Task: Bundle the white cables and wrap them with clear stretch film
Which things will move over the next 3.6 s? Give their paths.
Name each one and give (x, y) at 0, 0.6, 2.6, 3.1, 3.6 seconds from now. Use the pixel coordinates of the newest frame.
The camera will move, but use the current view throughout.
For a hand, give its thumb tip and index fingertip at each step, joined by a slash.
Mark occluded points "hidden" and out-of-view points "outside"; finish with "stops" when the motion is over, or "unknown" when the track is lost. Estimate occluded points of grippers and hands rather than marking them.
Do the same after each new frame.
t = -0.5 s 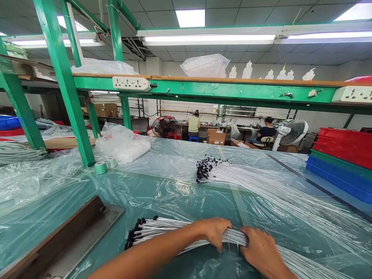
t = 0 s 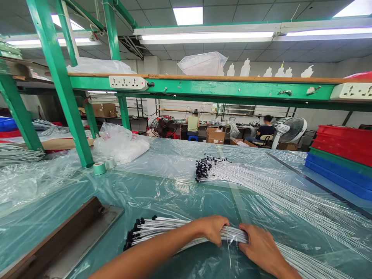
bundle of white cables with black connectors: (231, 234) (231, 235) (233, 214) (234, 219) (234, 235)
left hand: (219, 247)/(230, 233) (233, 230)/(230, 240) (234, 222)/(232, 220) (237, 221)/(232, 229) (231, 261)/(236, 246)

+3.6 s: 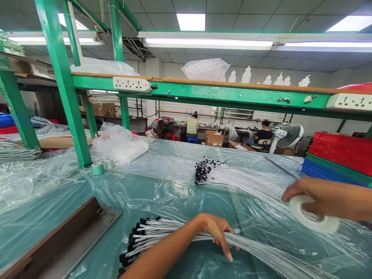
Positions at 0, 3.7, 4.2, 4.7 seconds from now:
bundle of white cables with black connectors: (234, 239) (180, 245) (208, 260) (223, 257)
roll of clear stretch film: (314, 215) hidden (242, 186) (251, 175)
left hand: (231, 266)/(235, 250) outside outside/(264, 267) (237, 257)/(243, 243)

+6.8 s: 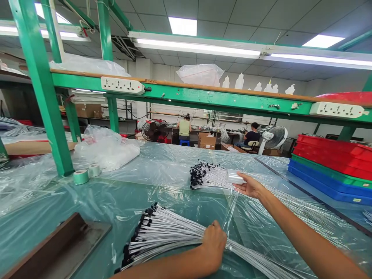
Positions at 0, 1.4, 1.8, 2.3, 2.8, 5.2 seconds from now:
bundle of white cables with black connectors: (226, 243) (224, 235) (222, 227) (227, 220) (237, 203) (253, 248)
roll of clear stretch film: (235, 177) (237, 157) (260, 205) hidden hidden hidden
left hand: (220, 237)/(222, 240) (217, 242)/(216, 234) (213, 236)/(214, 232) (224, 234)/(225, 233) (234, 221)/(234, 216) (250, 271)/(249, 263)
right hand: (237, 174)/(234, 176) (242, 154)/(237, 156) (276, 194)/(259, 184) unknown

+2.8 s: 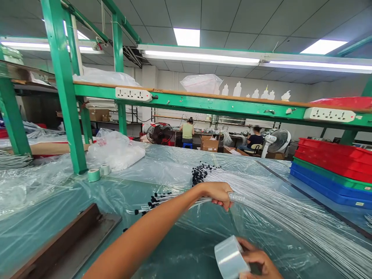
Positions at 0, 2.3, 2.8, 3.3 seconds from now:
bundle of white cables with black connectors: (232, 198) (241, 231) (233, 252) (226, 271)
roll of clear stretch film: hidden hidden (236, 185) (237, 159)
left hand: (229, 213)/(229, 208) (238, 249)/(237, 242) unknown

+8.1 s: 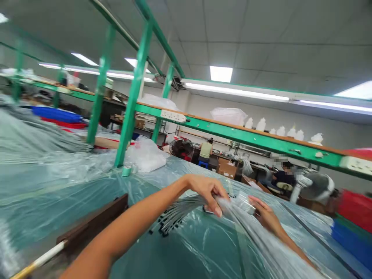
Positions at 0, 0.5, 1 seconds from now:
bundle of white cables with black connectors: (227, 208) (208, 212) (229, 222)
roll of clear stretch film: (245, 203) (240, 185) (243, 156)
left hand: (220, 220)/(222, 218) (207, 222)/(217, 220) (236, 229)/(244, 225)
right hand: (250, 198)/(246, 198) (242, 178)/(242, 180) (245, 156)/(245, 154)

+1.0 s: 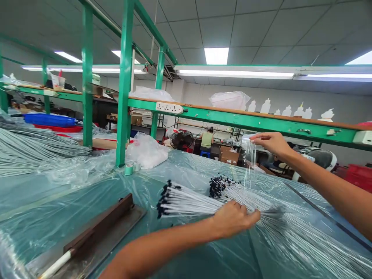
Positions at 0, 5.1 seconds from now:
bundle of white cables with black connectors: (238, 212) outside
roll of clear stretch film: (249, 143) outside
left hand: (246, 219)/(254, 214) outside
right hand: (251, 142)/(250, 141) outside

